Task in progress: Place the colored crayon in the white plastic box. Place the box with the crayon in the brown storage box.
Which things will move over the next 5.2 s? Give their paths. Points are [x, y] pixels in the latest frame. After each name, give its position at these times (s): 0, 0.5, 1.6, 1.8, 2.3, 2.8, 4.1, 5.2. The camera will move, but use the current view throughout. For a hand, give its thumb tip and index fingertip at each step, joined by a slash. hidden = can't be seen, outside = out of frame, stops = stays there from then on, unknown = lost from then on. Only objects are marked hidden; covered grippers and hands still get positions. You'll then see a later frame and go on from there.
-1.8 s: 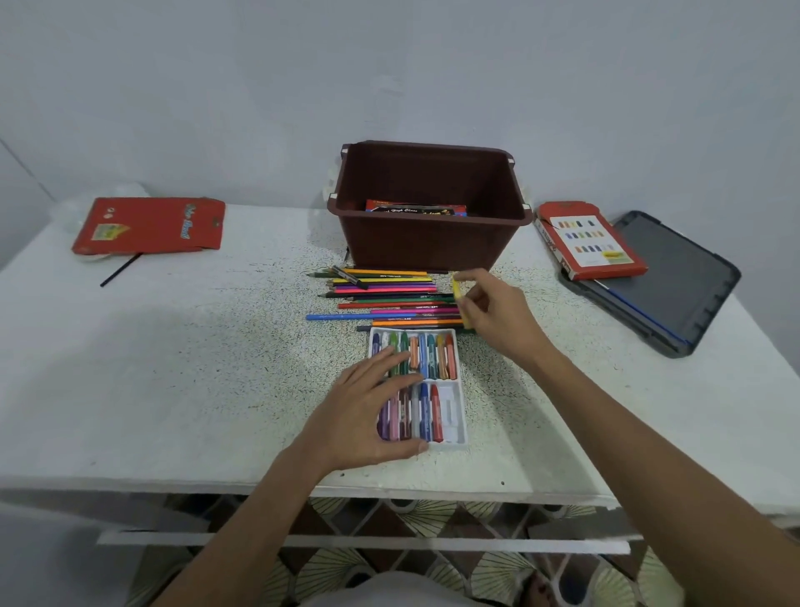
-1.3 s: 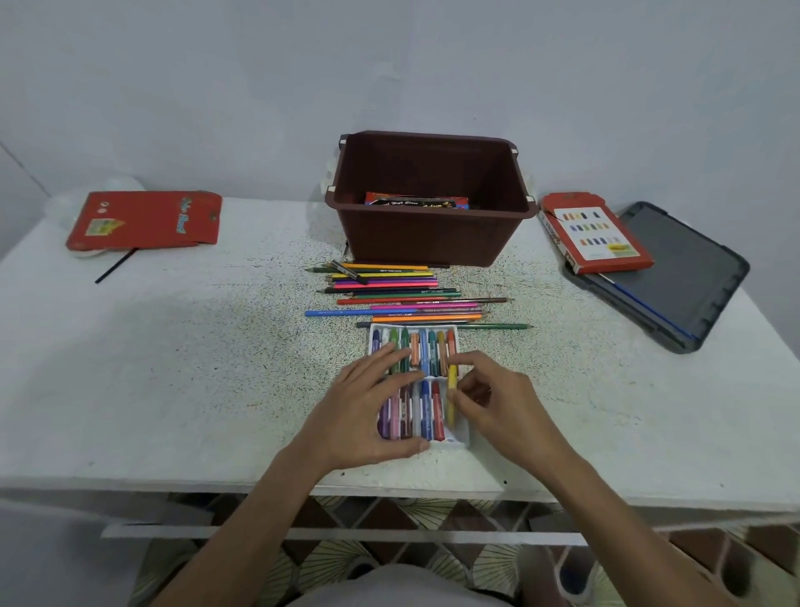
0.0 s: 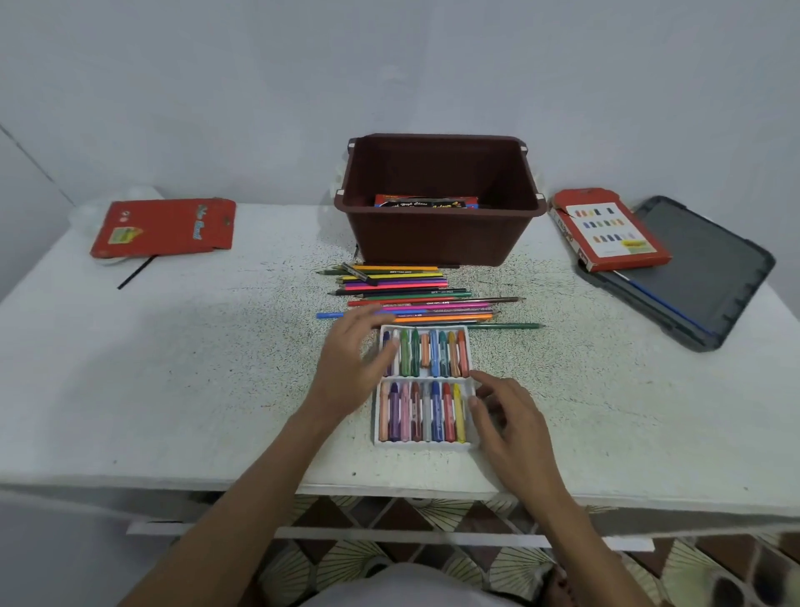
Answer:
black crayon: [359, 274] [359, 274] [472, 381] [471, 407] [470, 411] stops
left hand: [395, 341]/[391, 316] [345, 272]/[358, 255] [475, 403]/[477, 355] [472, 401]/[470, 377] [474, 406]/[456, 352] [444, 392]/[425, 356] [411, 386]/[412, 340] [550, 264]/[550, 253]
right hand: [474, 399]/[468, 372] [480, 399]/[470, 374] [486, 398]/[474, 373] [489, 398]/[477, 369] [489, 404]/[470, 374] [487, 408]/[465, 388] [434, 386]/[431, 342] [591, 246]/[598, 218]

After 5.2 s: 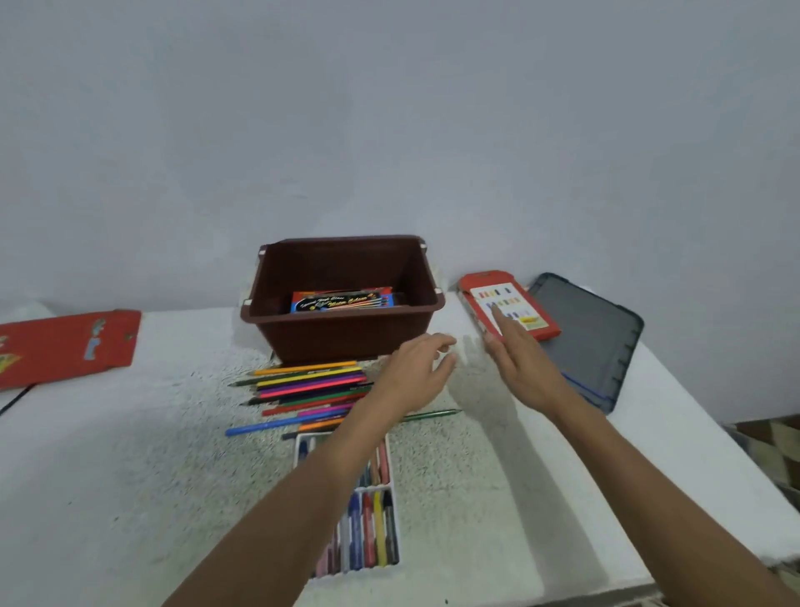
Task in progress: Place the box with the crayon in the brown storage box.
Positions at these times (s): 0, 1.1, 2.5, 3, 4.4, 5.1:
red and white oil pastels box: [508, 308] [491, 323] [317, 431] [328, 459] [311, 469] [197, 511]
left hand: [454, 353]/[455, 341] [464, 342]/[450, 325] [281, 454]/[297, 426] [305, 515]/[303, 479] [345, 514]/[347, 429] [231, 553]/[236, 464]
right hand: [485, 335]/[490, 307] [530, 330]/[527, 324] [368, 448]/[360, 422] [393, 478]/[385, 444] [375, 471]/[351, 464] [395, 495]/[311, 474]

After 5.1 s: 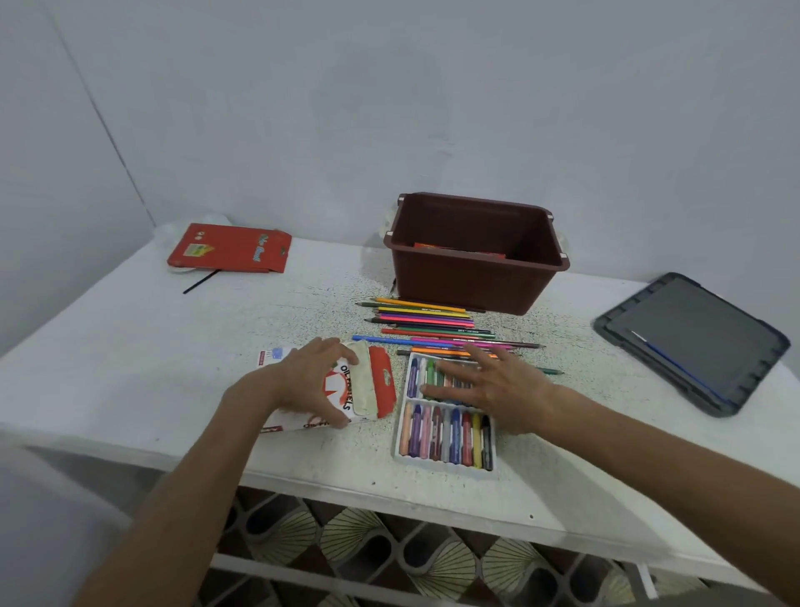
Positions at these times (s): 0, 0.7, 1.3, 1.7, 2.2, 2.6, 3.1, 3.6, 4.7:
yellow crayon: [476, 441] [469, 468] [478, 436] [478, 424] [466, 435] [457, 430] [449, 430] [447, 430] hidden
black crayon: [486, 442] [478, 474] [477, 445] [478, 433] [465, 444] [455, 438] [447, 439] [446, 439] hidden
white plastic crayon tray: [446, 408] [455, 433] [507, 415] [505, 404] [494, 413] [482, 411] [464, 411] [464, 408] [447, 411]
red and white oil pastels box: [325, 387] [320, 388] [371, 396] [376, 395] [373, 393] [382, 398] [384, 399] stops
left hand: [348, 424]/[358, 361] [346, 424]/[357, 359] [390, 440]/[410, 373] [399, 439]/[417, 371] [400, 433]/[419, 365] [406, 443]/[427, 375] [412, 444]/[426, 376] [413, 444]/[427, 375] [417, 448]/[432, 379]
right hand: [488, 423]/[422, 381] [491, 472]/[404, 397] [496, 463]/[462, 372] [496, 447]/[467, 365] [484, 457]/[451, 381] [470, 452]/[446, 374] [445, 453]/[441, 370] [494, 387]/[493, 379] [457, 392]/[445, 369]

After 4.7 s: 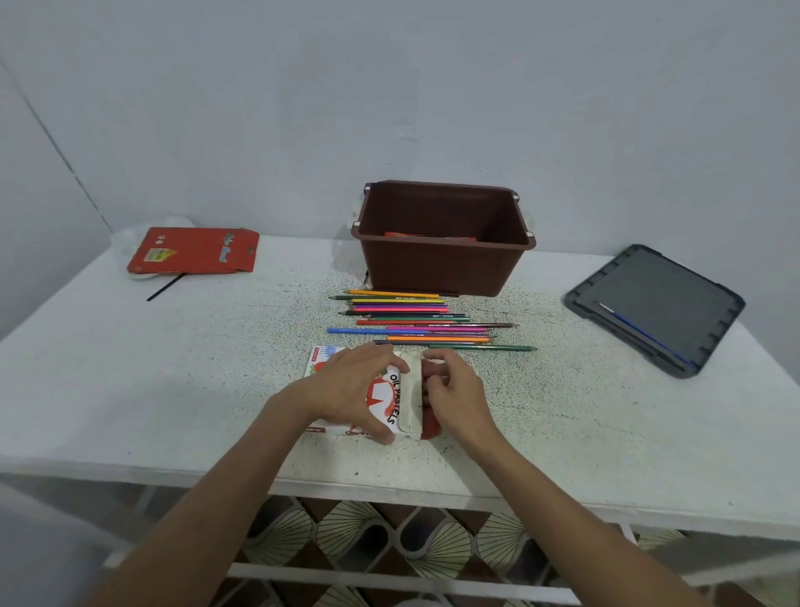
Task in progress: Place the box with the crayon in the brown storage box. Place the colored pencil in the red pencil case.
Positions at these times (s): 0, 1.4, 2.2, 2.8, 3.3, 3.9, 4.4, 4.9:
red and white oil pastels box: [366, 393] [370, 391] [368, 391] [372, 389] [411, 308] [449, 199] [434, 239] [441, 232]
left hand: [398, 435]/[409, 366] [400, 433]/[408, 342] [357, 359]/[352, 341] [343, 362]/[323, 345] [357, 275]/[355, 268] [411, 178]/[410, 179] [411, 232]/[415, 232] [416, 205]/[428, 206]
right hand: [435, 377]/[421, 355] [427, 380]/[424, 380] [425, 369]/[421, 381] [424, 369]/[423, 390] [471, 281]/[462, 276] [497, 164]/[491, 174] [464, 222]/[459, 226] [468, 205]/[461, 202]

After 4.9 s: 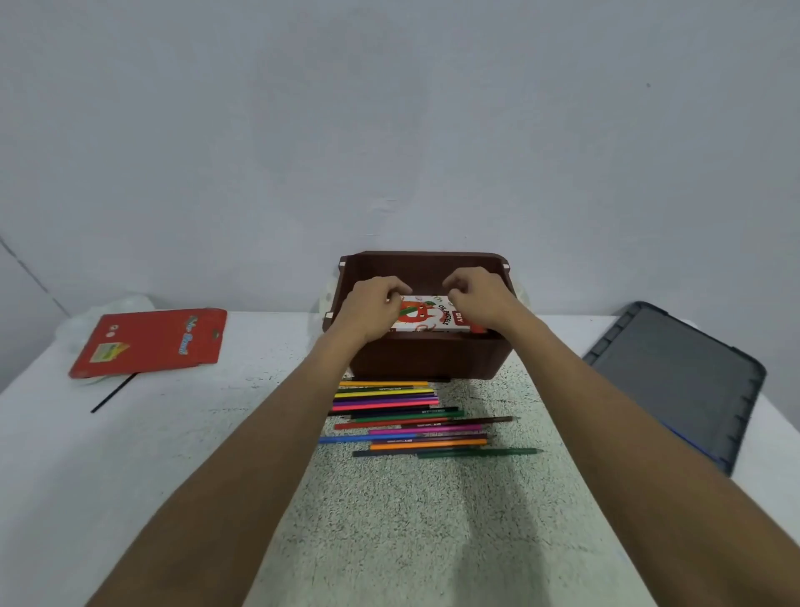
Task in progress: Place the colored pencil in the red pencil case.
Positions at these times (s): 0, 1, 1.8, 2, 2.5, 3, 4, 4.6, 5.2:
red cardboard pencil case: [151, 342] [152, 340] [161, 339] [185, 342] [299, 337] [372, 442] [398, 527] stops
dark green colored pencil: [480, 452] hidden hidden hidden hidden hidden [478, 456] [511, 448] [514, 505]
left hand: [395, 289]/[409, 288] [71, 373]/[77, 356] [92, 361]/[98, 364] [109, 362]/[114, 356] [207, 373]/[224, 352] [301, 446]/[315, 429] [364, 592]/[358, 488] [365, 594]/[355, 490] [365, 588]/[351, 490]
right hand: [453, 289]/[445, 283] [195, 333]/[198, 322] [215, 324]/[206, 319] [237, 314]/[250, 294] [363, 314]/[348, 314] [463, 463]/[443, 458] [500, 488]/[477, 476] [562, 473]/[554, 461] [569, 502]/[554, 492]

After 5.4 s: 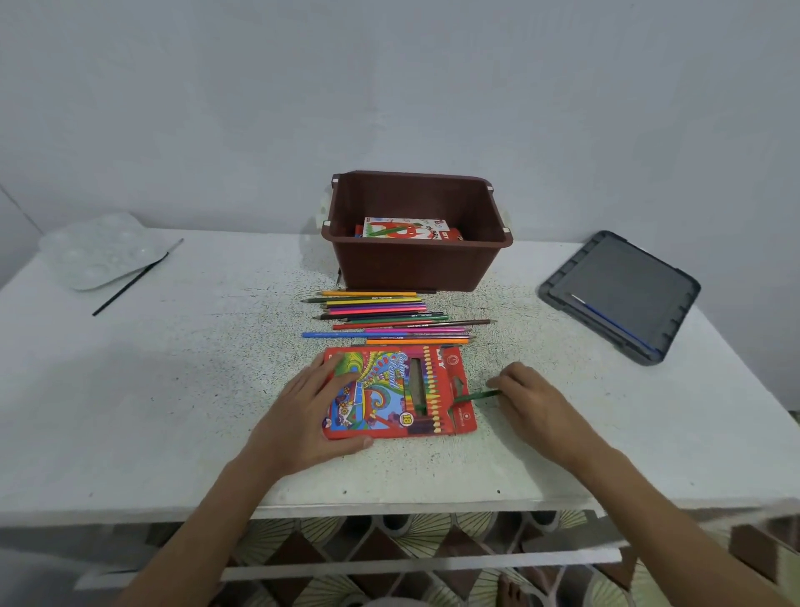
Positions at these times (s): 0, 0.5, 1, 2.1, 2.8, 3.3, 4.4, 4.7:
dark green colored pencil: [471, 397] [457, 423] hidden hidden hidden hidden hidden hidden
dark gray colored pencil: [405, 345] [405, 345] [405, 345] [411, 346] [495, 339] [490, 379] [454, 396] hidden
right hand: [501, 399]/[490, 387] [463, 430]/[457, 420] [479, 395]/[460, 388] [460, 346]/[463, 343] [549, 342]/[542, 332] [541, 365]/[529, 360] [471, 400]/[454, 395] [486, 350]/[469, 338]

